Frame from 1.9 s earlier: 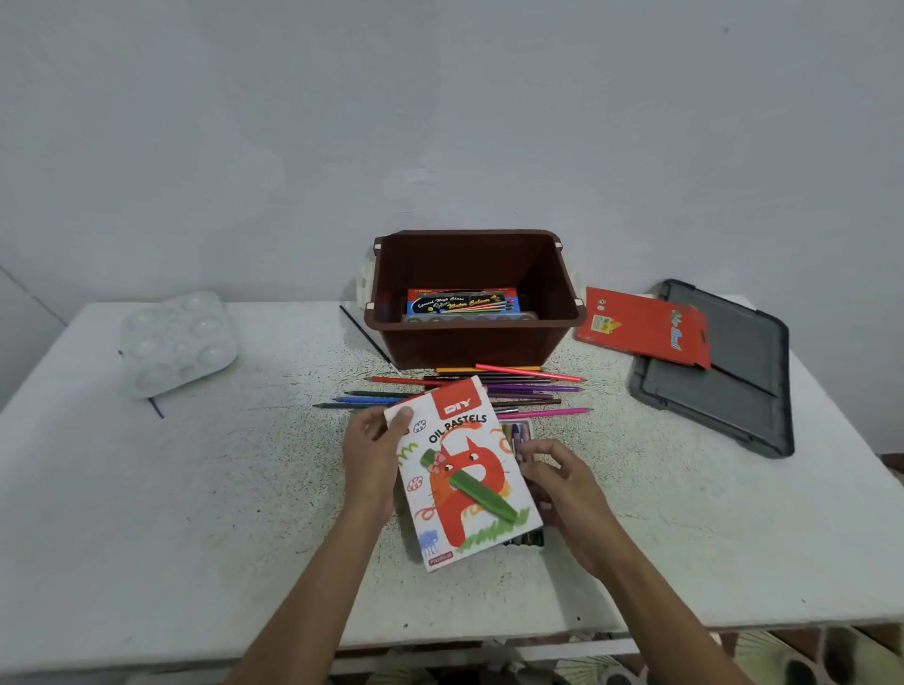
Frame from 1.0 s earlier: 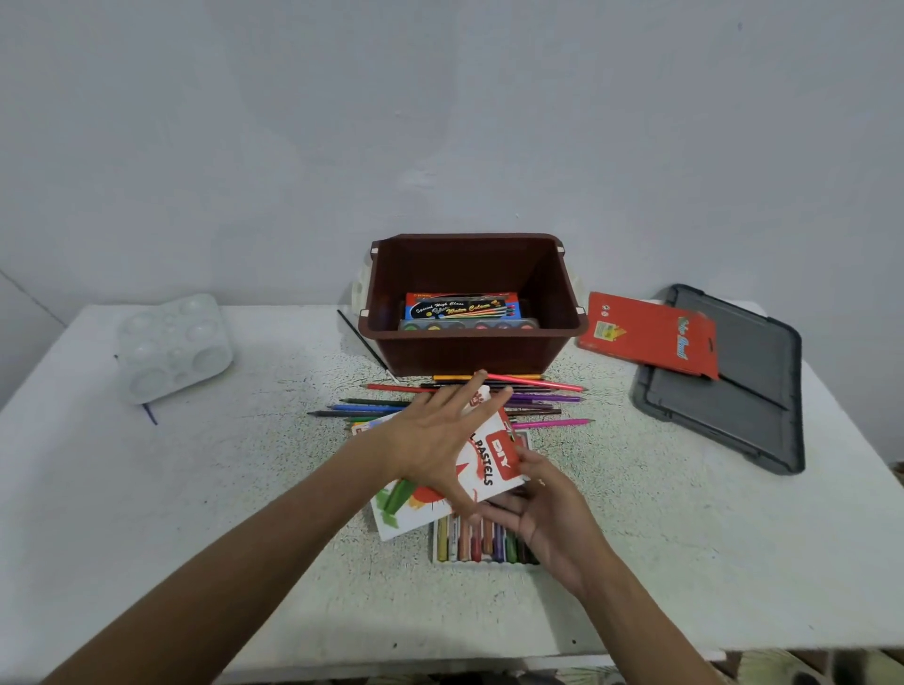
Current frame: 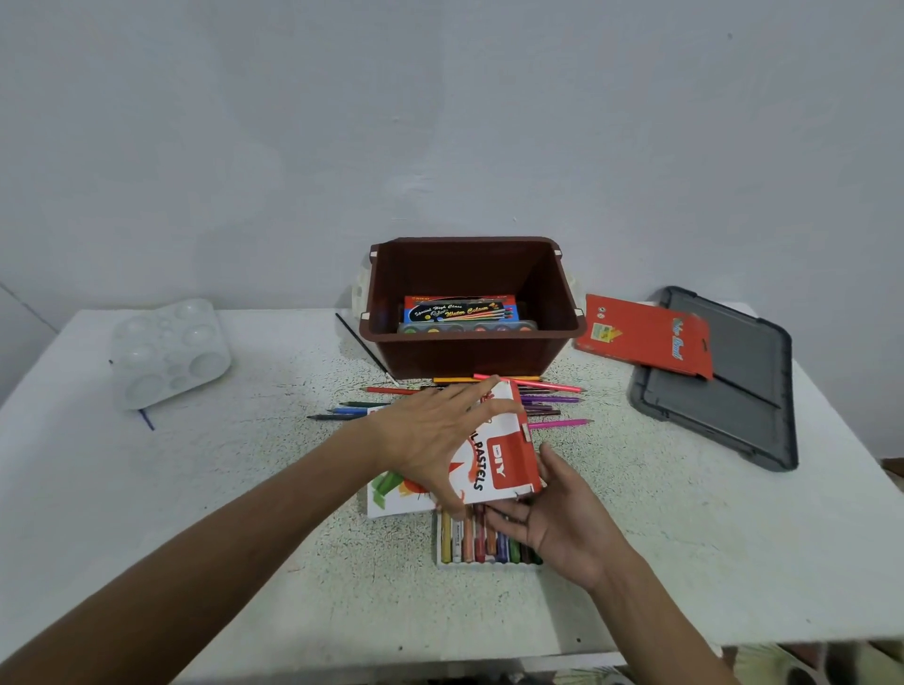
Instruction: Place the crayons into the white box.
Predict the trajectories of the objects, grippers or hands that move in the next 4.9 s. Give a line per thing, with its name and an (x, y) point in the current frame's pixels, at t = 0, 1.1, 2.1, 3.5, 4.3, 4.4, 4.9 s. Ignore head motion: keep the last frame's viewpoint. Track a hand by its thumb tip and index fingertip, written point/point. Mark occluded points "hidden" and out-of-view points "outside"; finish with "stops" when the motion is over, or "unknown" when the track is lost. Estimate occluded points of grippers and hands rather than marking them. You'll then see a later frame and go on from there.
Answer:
white oil pastels box: (452, 452) (448, 458) (332, 492) (400, 491) (410, 489) stops
white tray of crayons: (477, 532) (477, 532) (487, 504) (539, 494) (513, 488) stops
left hand: (468, 513)/(520, 399) (473, 517)/(518, 421) (367, 547)/(378, 446) (425, 548)/(446, 463) (439, 545)/(459, 462) stops
right hand: (533, 443)/(497, 455) (497, 472)/(490, 466) (531, 494)/(428, 498) (567, 540)/(507, 447) (509, 537)/(478, 443) (502, 536)/(481, 443) (493, 500)/(502, 439)

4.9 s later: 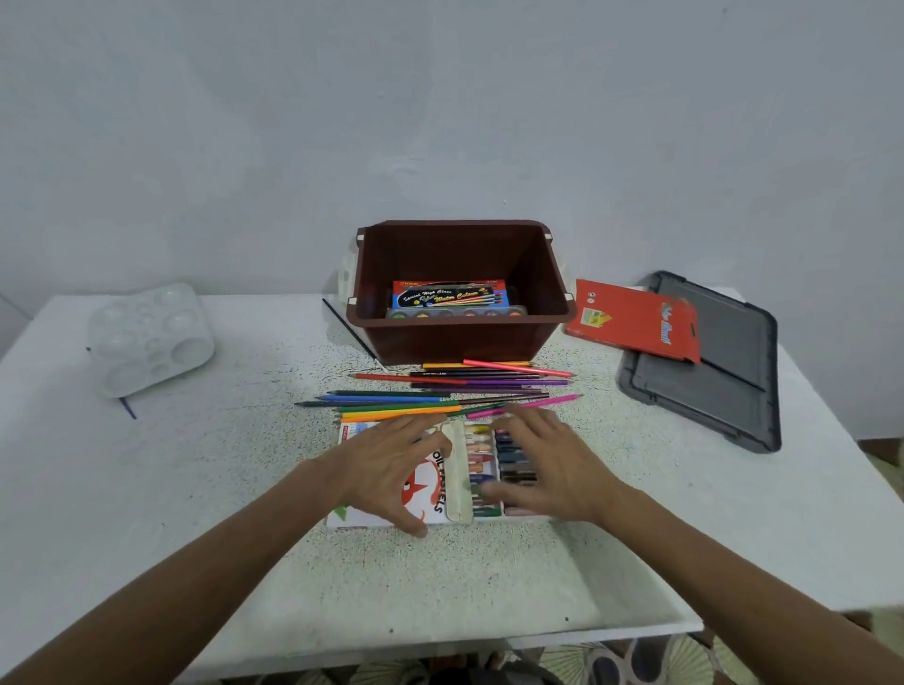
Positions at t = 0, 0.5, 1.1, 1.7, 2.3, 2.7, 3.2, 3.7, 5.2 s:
white oil pastels box: (404, 473) (403, 473) (406, 477) (408, 478) (409, 478) (409, 477) (412, 480) (415, 480) (424, 482)
white tray of crayons: (500, 468) (494, 471) (483, 478) (480, 479) hidden hidden hidden hidden hidden
left hand: (435, 527)/(452, 444) (437, 527)/(452, 448) (439, 533)/(456, 452) (440, 534)/(458, 453) (440, 534)/(457, 457) (439, 534)/(458, 455) (445, 536)/(467, 434) (444, 535)/(465, 433) (368, 462)/(349, 455)
right hand: (482, 485)/(491, 425) (531, 452)/(530, 428) (494, 461)/(491, 437) (481, 456)/(476, 424) (485, 460)/(479, 425) (482, 496)/(475, 469) (479, 488)/(491, 477) (485, 491)/(481, 485) (481, 458)/(483, 454)

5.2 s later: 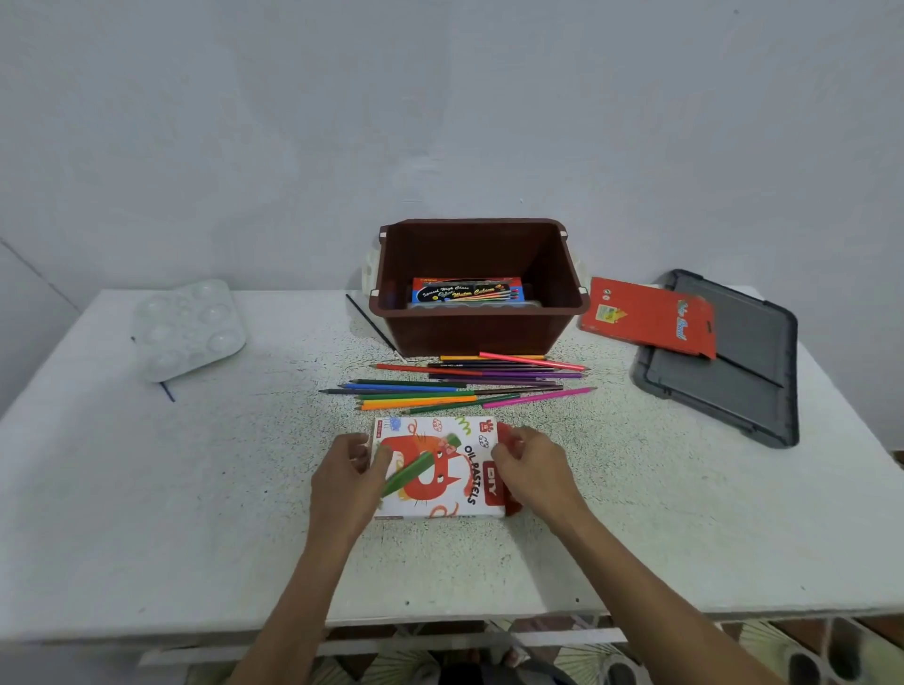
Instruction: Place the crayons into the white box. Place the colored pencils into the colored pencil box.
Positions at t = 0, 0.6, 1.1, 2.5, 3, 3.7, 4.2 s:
white oil pastels box: (441, 466) (456, 446) (476, 337) (474, 287) stops
red colored pencil box: (648, 316) (648, 316) (648, 316) (648, 316) (648, 316) (653, 314) (667, 319)
left hand: (387, 444)/(370, 438) (409, 426)/(400, 422) (420, 315)/(411, 309) (463, 283)/(446, 292) (560, 289)/(572, 288) (638, 308)/(618, 290) (639, 316)/(624, 305)
right hand: (495, 444)/(498, 440) (504, 441)/(505, 447) (545, 322)/(539, 325) (504, 272)/(515, 283) (634, 280)/(627, 272) (714, 332)/(711, 322) (729, 334)/(729, 327)

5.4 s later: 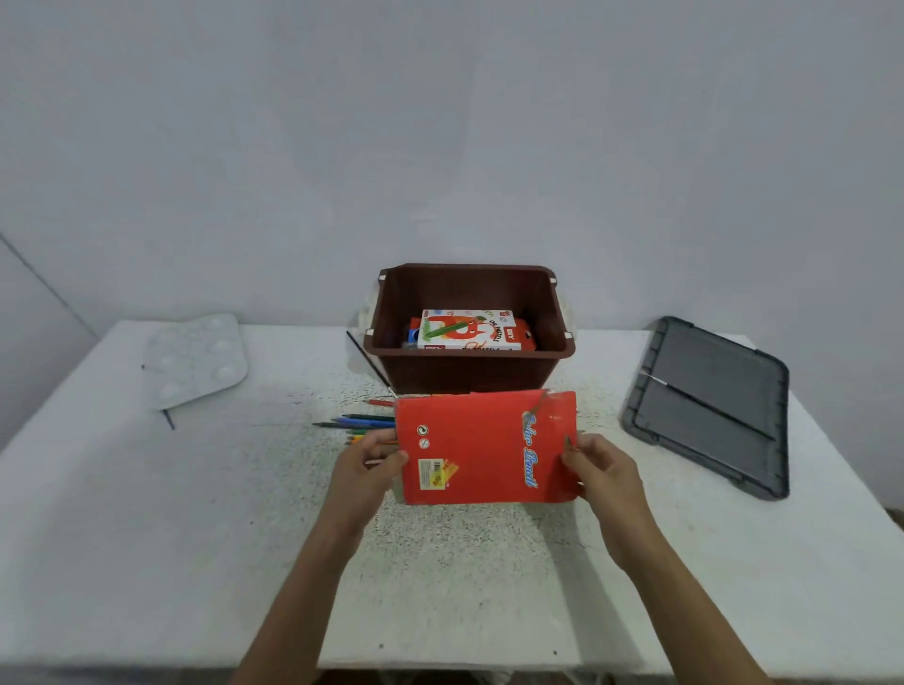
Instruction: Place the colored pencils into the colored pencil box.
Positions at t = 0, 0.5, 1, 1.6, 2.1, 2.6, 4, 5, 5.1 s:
red colored pencil box: (486, 448) (439, 478) (448, 510) stops
magenta pencil: (516, 433) (516, 433) (516, 433) (516, 433) (516, 433) (517, 437) (546, 529) (519, 548) (519, 548)
left hand: (403, 442)/(409, 431) (358, 471)/(361, 475) (387, 507)/(378, 468) (435, 567)/(425, 484) (434, 562)/(424, 486) stops
right hand: (565, 453)/(554, 449) (533, 472)/(509, 472) (524, 496)/(510, 500) (515, 495)/(499, 499) (536, 446)/(535, 434) (570, 448)/(566, 431) (575, 535)/(579, 517) (548, 486)/(541, 464) (543, 468)/(537, 446)

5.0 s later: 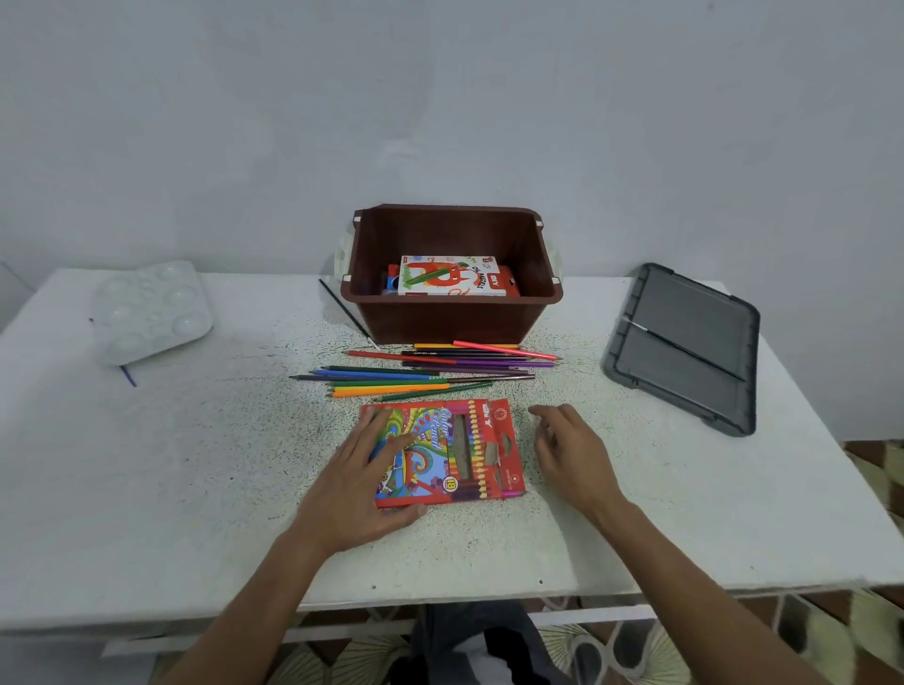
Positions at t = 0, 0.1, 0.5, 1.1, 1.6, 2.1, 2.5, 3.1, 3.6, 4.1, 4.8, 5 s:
neon coral pencil: (507, 350) (507, 350) (504, 349) (516, 351) (560, 442) (519, 475) (508, 480) stops
dark brown pencil: (486, 379) (486, 379) (486, 379) (486, 379) (486, 379) (486, 379) (486, 379) (489, 378) (506, 375) (558, 335) (573, 385) (563, 378)
right hand: (537, 431)/(529, 410) (531, 414)/(525, 393) (559, 365)/(546, 345) (578, 363)/(575, 356) (618, 444)/(611, 423) (546, 485)/(543, 473) (519, 483)/(511, 468) (541, 381)/(534, 366) (558, 370)/(554, 369) (598, 312)/(597, 310) (587, 303)/(573, 277) (556, 356)/(530, 334)

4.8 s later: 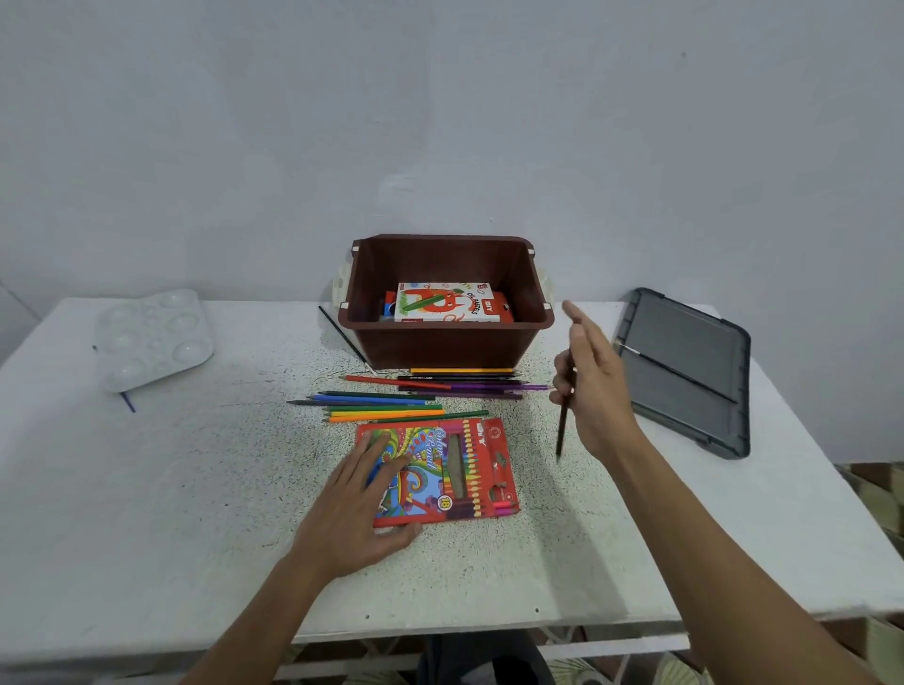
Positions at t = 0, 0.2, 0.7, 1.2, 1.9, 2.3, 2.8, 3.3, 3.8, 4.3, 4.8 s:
dark brown pencil: (565, 410) (555, 402) (551, 453) (534, 481) (527, 495) (506, 498) stops
purple pencil: (501, 386) (501, 386) (501, 386) (501, 386) (501, 386) (501, 386) (501, 386) (500, 387) (511, 378) (548, 447) (515, 477)
right hand: (575, 330)/(562, 304) (548, 380)/(522, 359) (575, 448)/(545, 440) (566, 484)/(537, 472) (566, 488)/(564, 491) (528, 499)/(529, 498) (534, 450)/(535, 447) (554, 389)/(545, 373) (569, 389)/(568, 386) (600, 435)/(594, 419) (538, 485)/(538, 474)

